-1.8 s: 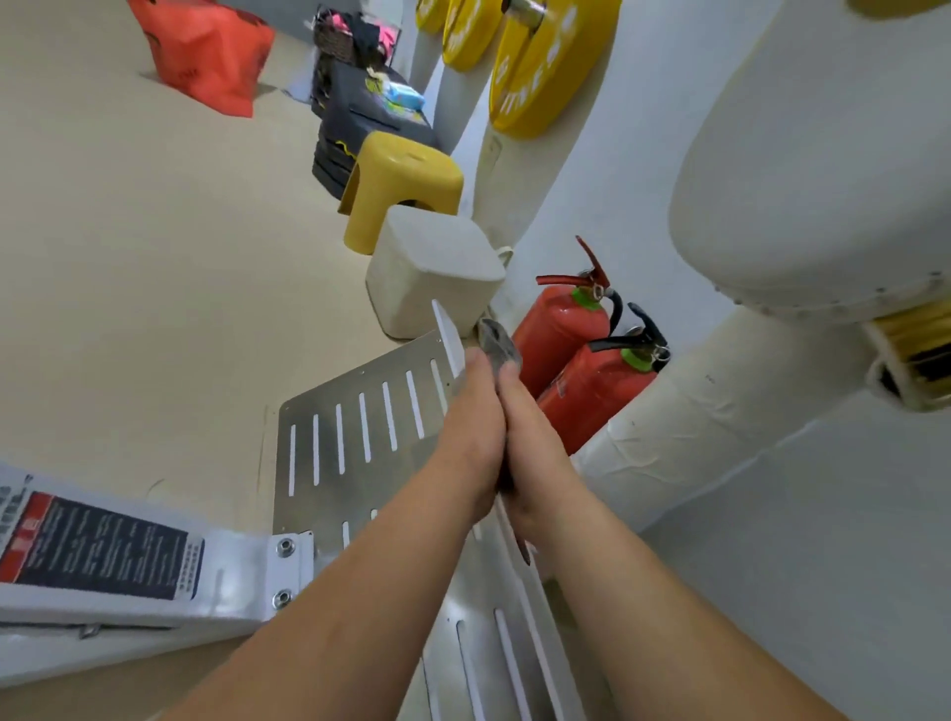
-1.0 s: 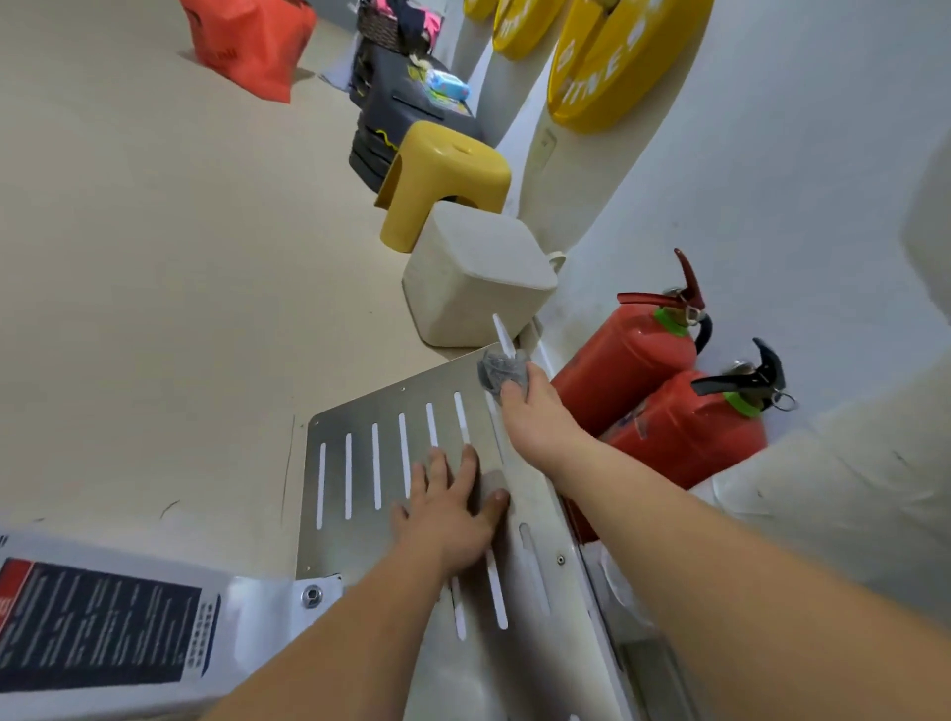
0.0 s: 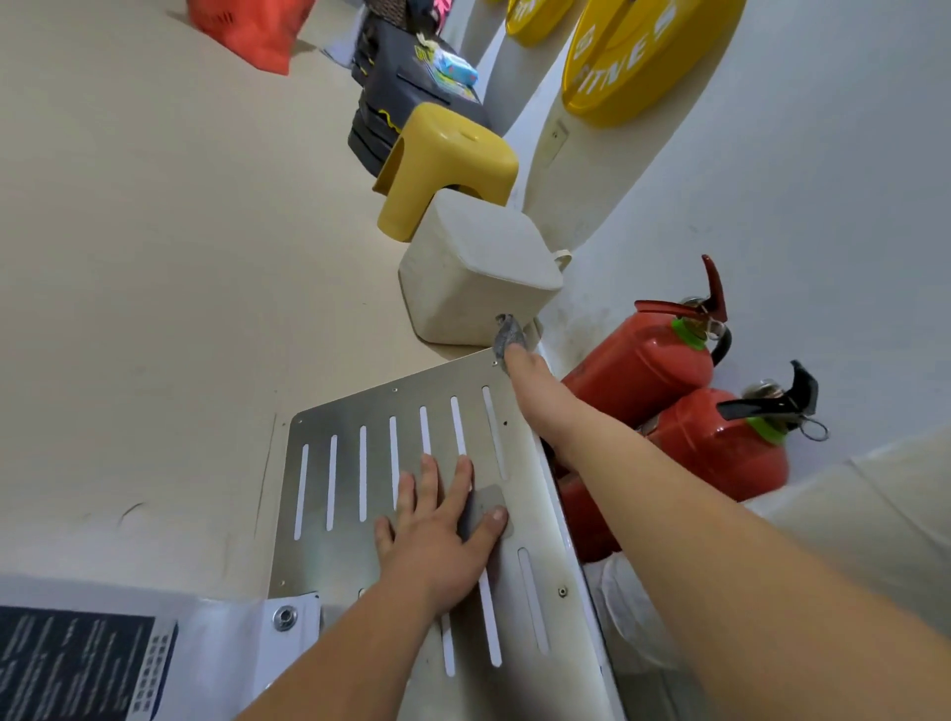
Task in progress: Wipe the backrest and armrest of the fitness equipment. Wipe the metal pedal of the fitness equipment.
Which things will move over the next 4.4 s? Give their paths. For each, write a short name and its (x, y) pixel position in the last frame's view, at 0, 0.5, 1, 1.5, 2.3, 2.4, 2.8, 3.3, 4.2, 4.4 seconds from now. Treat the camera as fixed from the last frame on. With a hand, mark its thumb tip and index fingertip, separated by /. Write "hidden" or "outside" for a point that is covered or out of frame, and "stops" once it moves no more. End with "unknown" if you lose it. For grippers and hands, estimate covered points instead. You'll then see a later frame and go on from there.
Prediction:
gray cleaning cloth: (508, 337) (542, 446) (597, 631) outside outside outside hidden hidden hidden hidden
left hand: (497, 507)/(463, 452) (497, 503)/(461, 455) (553, 648)/(498, 567) outside (385, 623)/(429, 702) (273, 662)/outside unknown
right hand: (512, 342)/(514, 345) (544, 468)/(545, 438) (599, 678)/(604, 599) outside outside outside unknown

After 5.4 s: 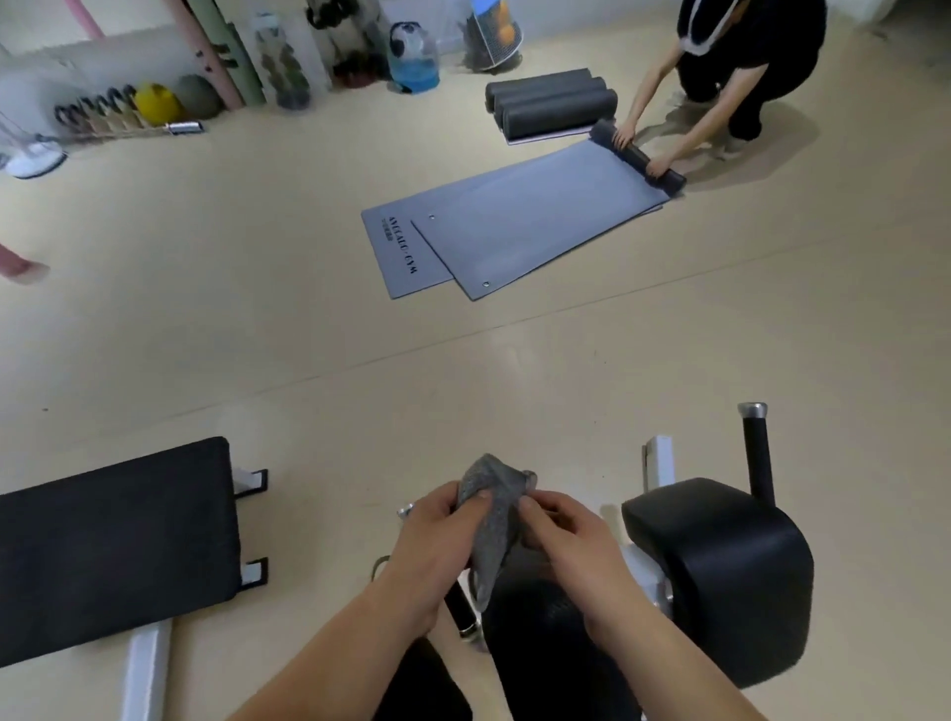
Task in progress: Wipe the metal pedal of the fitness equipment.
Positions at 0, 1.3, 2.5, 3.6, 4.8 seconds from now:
gray cleaning cloth: (493, 513) (539, 378) (435, 550) (451, 564) (485, 607)
left hand: (486, 495)/(501, 500) (563, 369)/(554, 366) (466, 542)/(483, 550) (486, 558)/(508, 573) (498, 566)/(518, 573)
right hand: (523, 500)/(518, 495) (579, 403)/(573, 402) (461, 574)/(470, 597) (472, 561)/(479, 594) (511, 605)/(521, 638)

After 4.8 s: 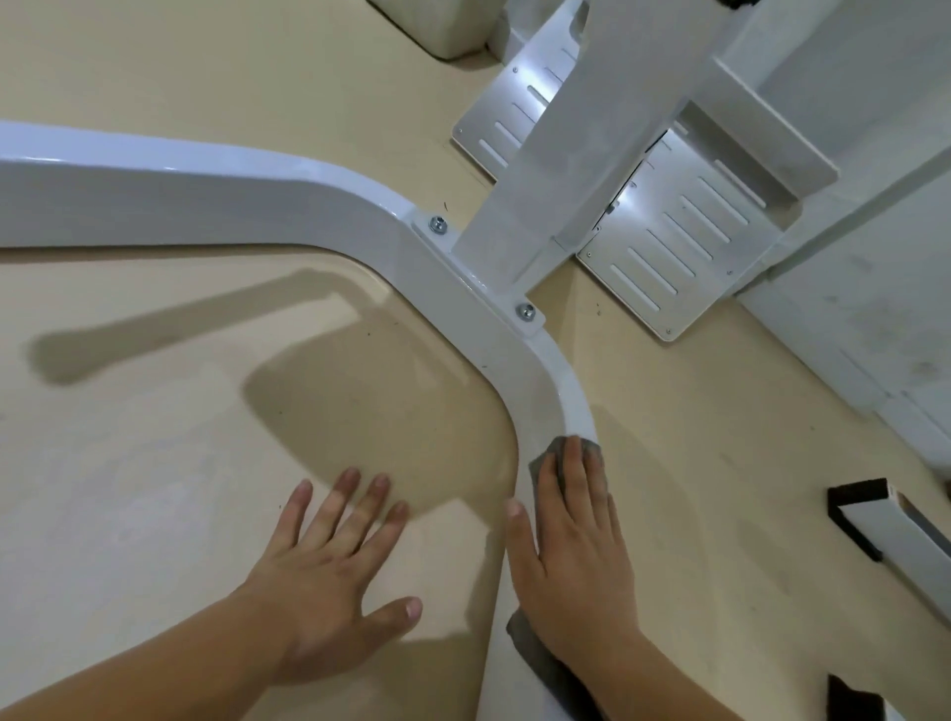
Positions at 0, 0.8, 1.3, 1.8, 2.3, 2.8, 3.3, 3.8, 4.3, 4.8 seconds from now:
gray cleaning cloth: (562, 572) (531, 519) (534, 546) (539, 586) outside outside outside (555, 603) outside outside
left hand: (408, 610)/(379, 543) (412, 598)/(406, 498) (407, 598)/(404, 499) (413, 608)/(403, 502) outside/(399, 670) outside/(409, 714) outside/(400, 682) outside/(365, 649) outside outside
right hand: (517, 501)/(548, 444) (506, 510)/(487, 491) (499, 584)/(531, 581) (506, 617)/(526, 628) outside outside outside (527, 629)/(575, 561) (245, 664)/(188, 662) outside

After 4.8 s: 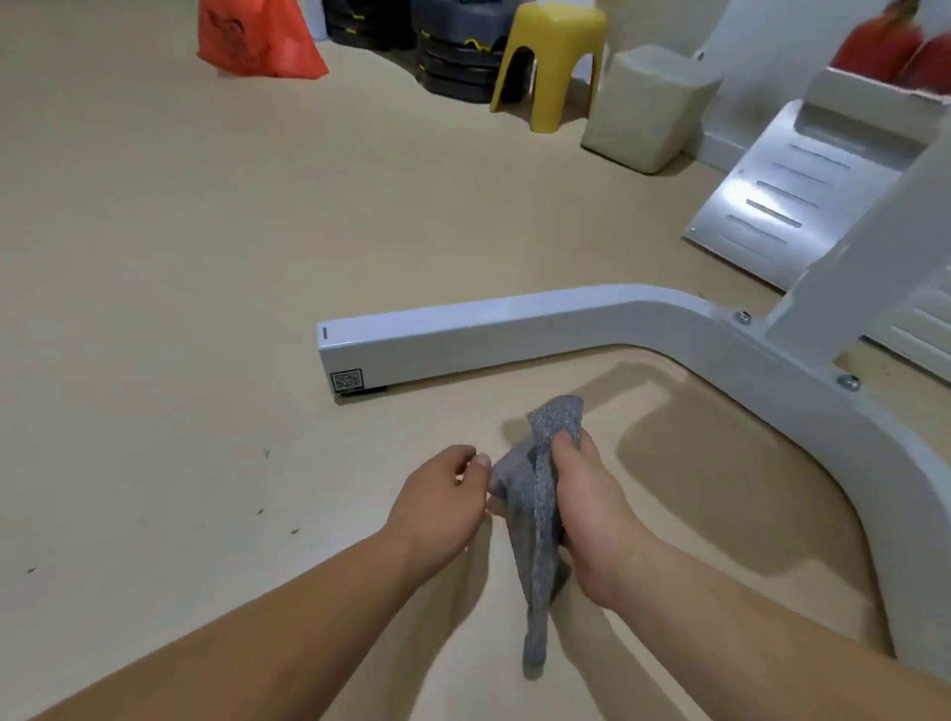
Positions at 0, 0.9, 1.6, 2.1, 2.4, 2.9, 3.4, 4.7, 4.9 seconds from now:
gray cleaning cloth: (535, 498) (356, 333) (468, 324) (542, 310) (633, 320) (662, 325) (492, 312) (486, 311) (392, 328)
left hand: (481, 450)/(489, 454) (321, 413)/(290, 374) (294, 348)/(289, 342) (460, 305)/(442, 281) (464, 296)/(442, 277) (464, 287)/(445, 280) (393, 312)/(385, 300) (352, 327)/(314, 305) (305, 350)/(267, 335)
right hand: (556, 432)/(537, 417) (321, 339)/(328, 309) (396, 315)/(401, 302) (513, 302)/(513, 294) (602, 282)/(616, 274) (629, 288)/(639, 275) (446, 308)/(455, 288) (445, 313)/(449, 300) (353, 357)/(346, 326)

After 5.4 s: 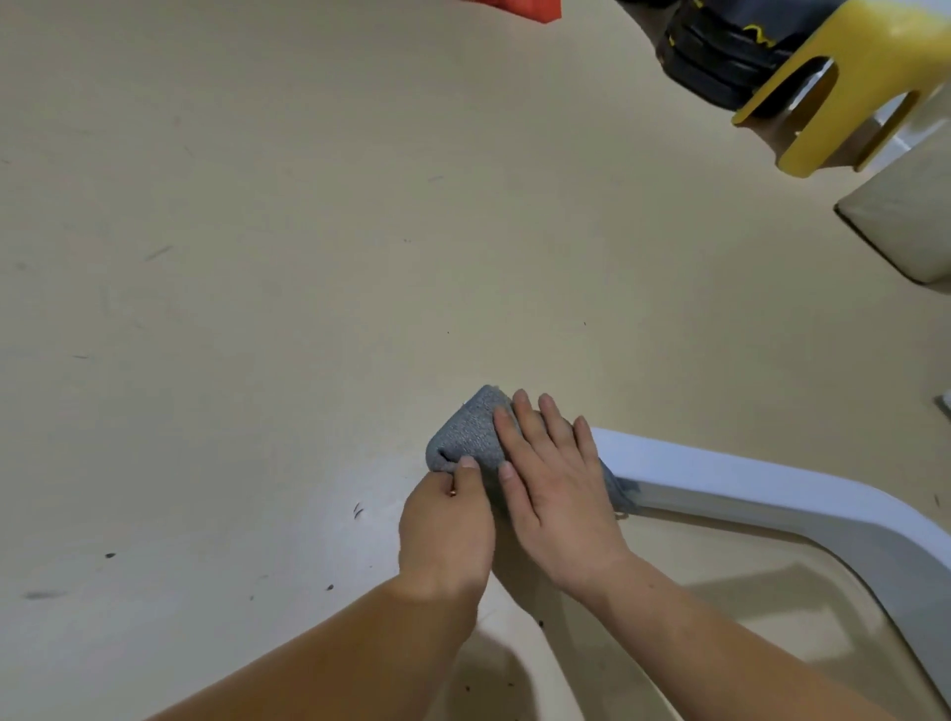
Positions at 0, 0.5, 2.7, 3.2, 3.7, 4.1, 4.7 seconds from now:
gray cleaning cloth: (498, 442) (547, 454) (743, 526) (887, 536) outside outside (884, 592)
left hand: (470, 450)/(481, 494) (525, 410)/(480, 469) (642, 459)/(616, 407) (731, 486)/(672, 413) (724, 488)/(677, 417) (854, 598)/(818, 523) (799, 628)/(774, 557)
right hand: (509, 462)/(496, 412) (670, 447)/(636, 410) (805, 473)/(768, 494) (868, 484)/(839, 485) (939, 557)/(935, 525) (933, 622)/(916, 566) (910, 640)/(878, 579)

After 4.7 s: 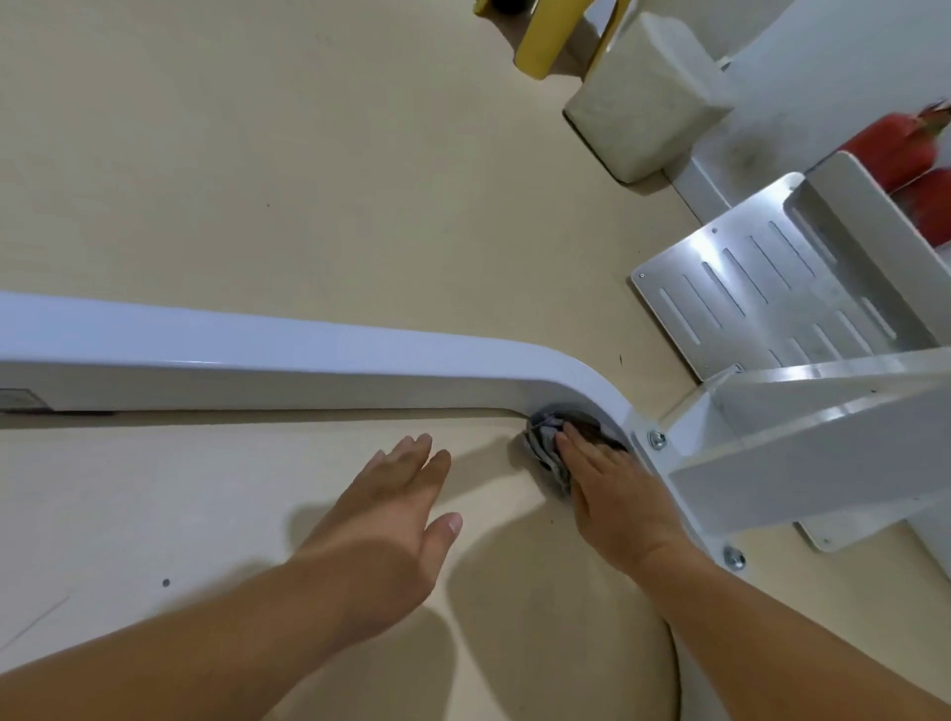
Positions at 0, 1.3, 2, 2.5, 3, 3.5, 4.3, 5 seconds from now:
gray cleaning cloth: (559, 442) (672, 635) (615, 650) outside (932, 426) (749, 454) (887, 452) (645, 402)
left hand: (453, 495)/(446, 431) (511, 617)/(498, 533) (535, 578)/(516, 516) (730, 423)/(660, 366) (667, 476)/(611, 412) (579, 467)/(536, 411) (561, 472)/(528, 419) (525, 425)/(514, 365)
right hand: (572, 478)/(558, 432) (660, 674)/(668, 641) (657, 592)/(630, 620) outside (810, 458)/(913, 409) (662, 508)/(719, 452) (799, 484)/(856, 429) (629, 420)/(629, 404)

